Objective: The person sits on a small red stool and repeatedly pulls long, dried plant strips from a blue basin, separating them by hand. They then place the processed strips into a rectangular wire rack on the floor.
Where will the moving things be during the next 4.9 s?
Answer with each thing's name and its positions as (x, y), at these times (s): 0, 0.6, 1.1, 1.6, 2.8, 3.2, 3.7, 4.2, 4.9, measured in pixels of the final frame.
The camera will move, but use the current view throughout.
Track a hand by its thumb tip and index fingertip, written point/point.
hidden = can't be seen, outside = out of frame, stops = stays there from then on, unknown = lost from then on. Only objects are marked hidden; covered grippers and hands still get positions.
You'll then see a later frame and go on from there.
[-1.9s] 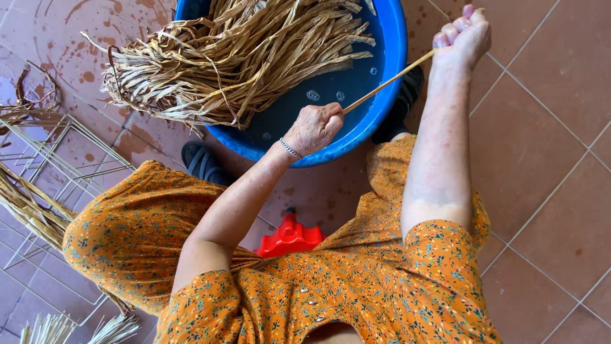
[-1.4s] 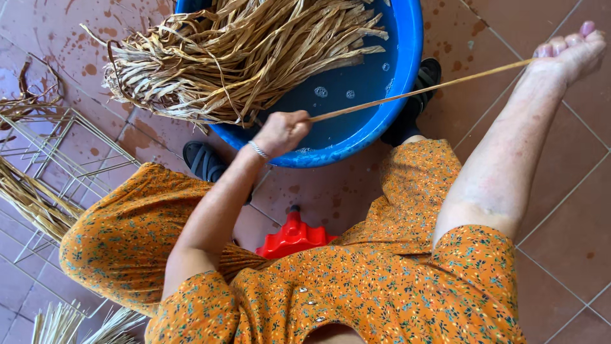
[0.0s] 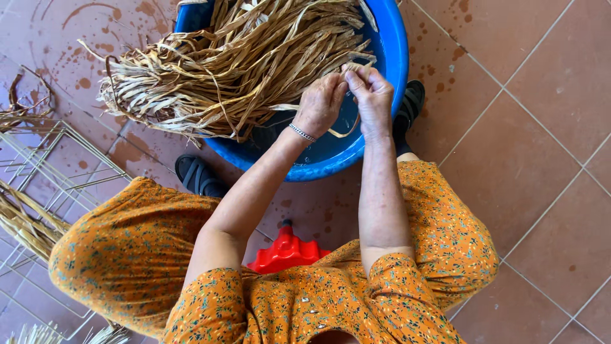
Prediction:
small bunch of dried plant strips: (351, 128) (367, 99) (397, 107) (407, 95) (338, 126) (357, 116) (361, 111) (416, 97) (329, 111)
left hand: (346, 85)/(343, 80) (356, 105)/(352, 109) (326, 148)/(322, 148) (273, 144)/(272, 143) (323, 148)/(324, 132) (350, 81)/(349, 77) (349, 129)/(341, 133) (298, 153)/(294, 152) (300, 95)/(296, 90)
right hand: (349, 70)/(348, 65) (391, 67)/(378, 72) (534, 41)/(512, 41) (574, 8)/(546, 34) (346, 83)/(345, 84) (359, 73)/(351, 71) (413, 63)/(404, 71) (539, 40)/(529, 45) (318, 99)/(320, 97)

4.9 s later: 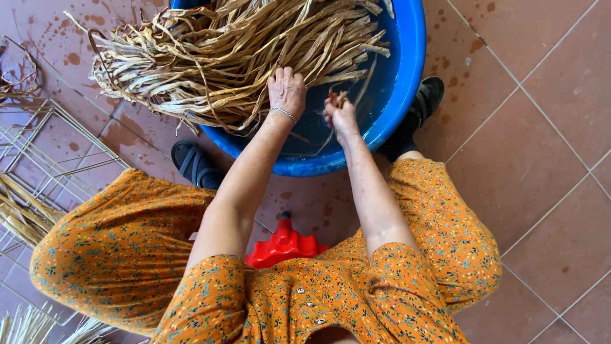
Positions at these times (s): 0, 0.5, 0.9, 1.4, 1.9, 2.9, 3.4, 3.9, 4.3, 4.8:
small bunch of dried plant strips: (336, 103) (335, 113) (332, 113) (320, 119) (322, 120) (413, 103) (391, 101) (343, 113) (345, 119) (341, 114)
left hand: (306, 85)/(302, 79) (312, 120)/(311, 117) (298, 133)/(299, 124) (309, 78)/(312, 78) (315, 86)/(318, 87) (349, 145)/(341, 144) (287, 141)/(288, 138) (308, 87)/(308, 85) (303, 96)/(304, 94) (304, 144)/(301, 143)
right hand: (325, 90)/(327, 88) (343, 72)/(328, 73) (341, 74)/(335, 73) (321, 84)/(323, 84) (323, 82)/(315, 81) (527, 36)/(514, 34) (521, 30)/(496, 33) (337, 83)/(342, 89) (336, 89)/(331, 95) (365, 75)/(356, 71)

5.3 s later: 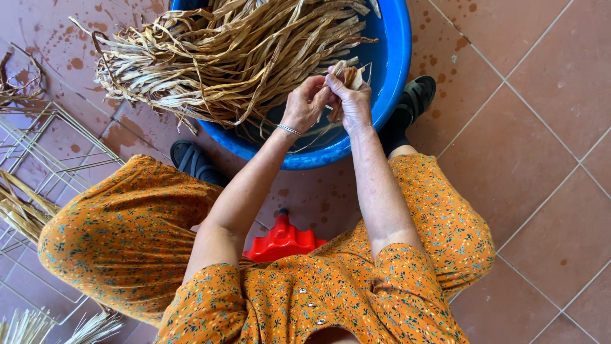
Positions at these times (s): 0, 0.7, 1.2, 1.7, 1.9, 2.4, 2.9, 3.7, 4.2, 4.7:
small bunch of dried plant strips: (338, 105) (336, 106) (336, 104) (361, 75) (372, 90) (406, 88) (417, 74) (338, 102) (339, 109) (328, 109)
left hand: (326, 89)/(324, 81) (321, 83)/(319, 84) (326, 83)/(330, 88) (355, 78)/(352, 88) (362, 97)/(358, 101) (317, 133)/(313, 133) (263, 129)/(263, 130) (309, 79)/(309, 78) (293, 142)/(294, 127) (327, 85)/(327, 91)
right hand: (331, 73)/(332, 66) (330, 75)/(331, 66) (332, 70)/(325, 69) (382, 43)/(370, 49) (416, 33)/(403, 39) (528, 22)/(513, 22) outside/(551, 4) (331, 70)/(328, 76) (342, 71)/(344, 69) (325, 76)/(320, 76)

